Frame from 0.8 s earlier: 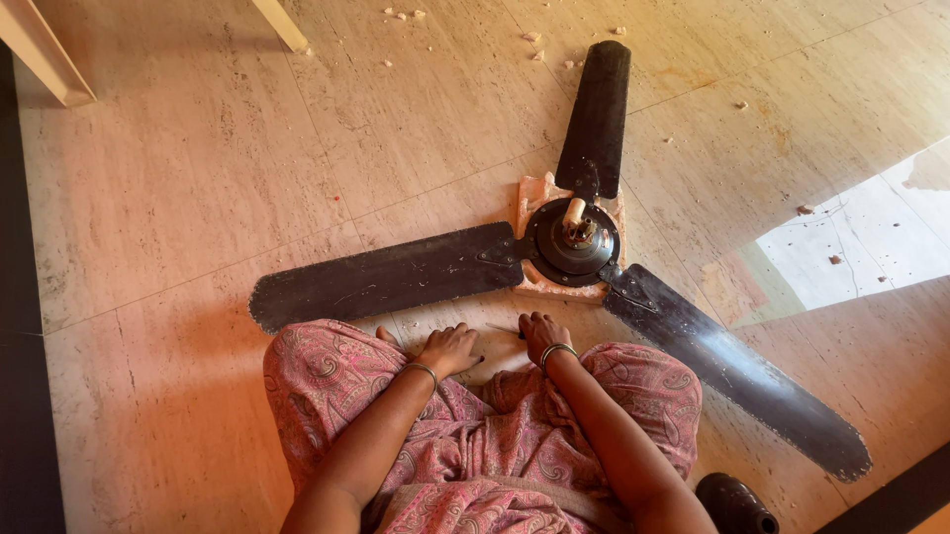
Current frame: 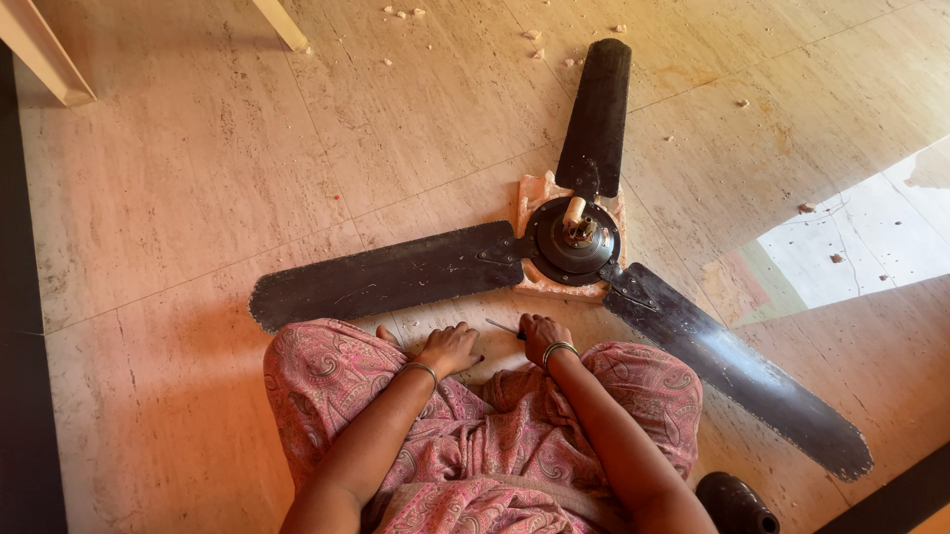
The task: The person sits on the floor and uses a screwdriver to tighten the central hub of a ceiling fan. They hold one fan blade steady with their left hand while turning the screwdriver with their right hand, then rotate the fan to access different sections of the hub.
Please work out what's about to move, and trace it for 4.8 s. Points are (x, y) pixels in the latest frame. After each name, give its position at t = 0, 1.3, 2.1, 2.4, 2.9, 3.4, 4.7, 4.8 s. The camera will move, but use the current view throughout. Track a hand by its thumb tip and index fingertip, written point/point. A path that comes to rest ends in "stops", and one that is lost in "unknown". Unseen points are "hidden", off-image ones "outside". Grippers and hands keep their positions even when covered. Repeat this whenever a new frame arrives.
black-handled screwdriver: (514, 331) (513, 336) (514, 357) stops
black cone-shaped fan canopy: (736, 504) (736, 504) (736, 504) (722, 511) (752, 408) (567, 233) stops
left hand: (478, 361)/(469, 341) (464, 326)/(459, 281) (484, 360)/(474, 325) (489, 378)/(478, 363) (493, 376)/(493, 356) (421, 314)/(420, 294) (424, 315)/(424, 303) (424, 315)/(424, 303)
right hand: (531, 336)/(527, 328) (525, 340)/(525, 326) (653, 351)/(664, 343) (712, 477)/(749, 477) (750, 416)/(790, 414) (572, 232)/(586, 207) (575, 239)/(572, 224) (579, 239)/(578, 227)

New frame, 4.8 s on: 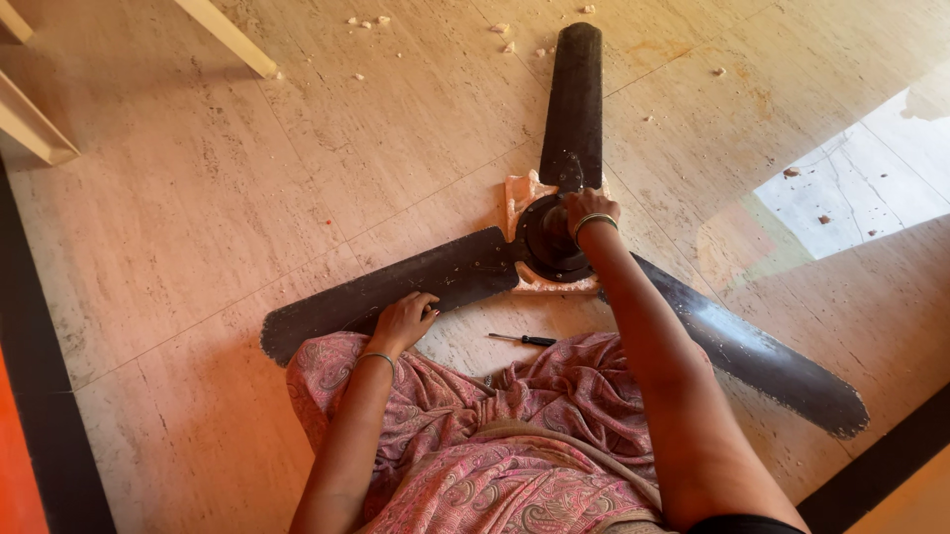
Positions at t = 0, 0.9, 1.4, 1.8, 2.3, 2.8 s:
left hand: (435, 314)/(433, 301) (438, 311)/(437, 300) (438, 310)/(437, 298) (425, 331)/(424, 271) (406, 310)/(424, 272) (408, 300)/(417, 266)
right hand: (574, 220)/(571, 209) (569, 235)/(569, 181) (551, 320)/(555, 286) (546, 339)/(549, 320) stops

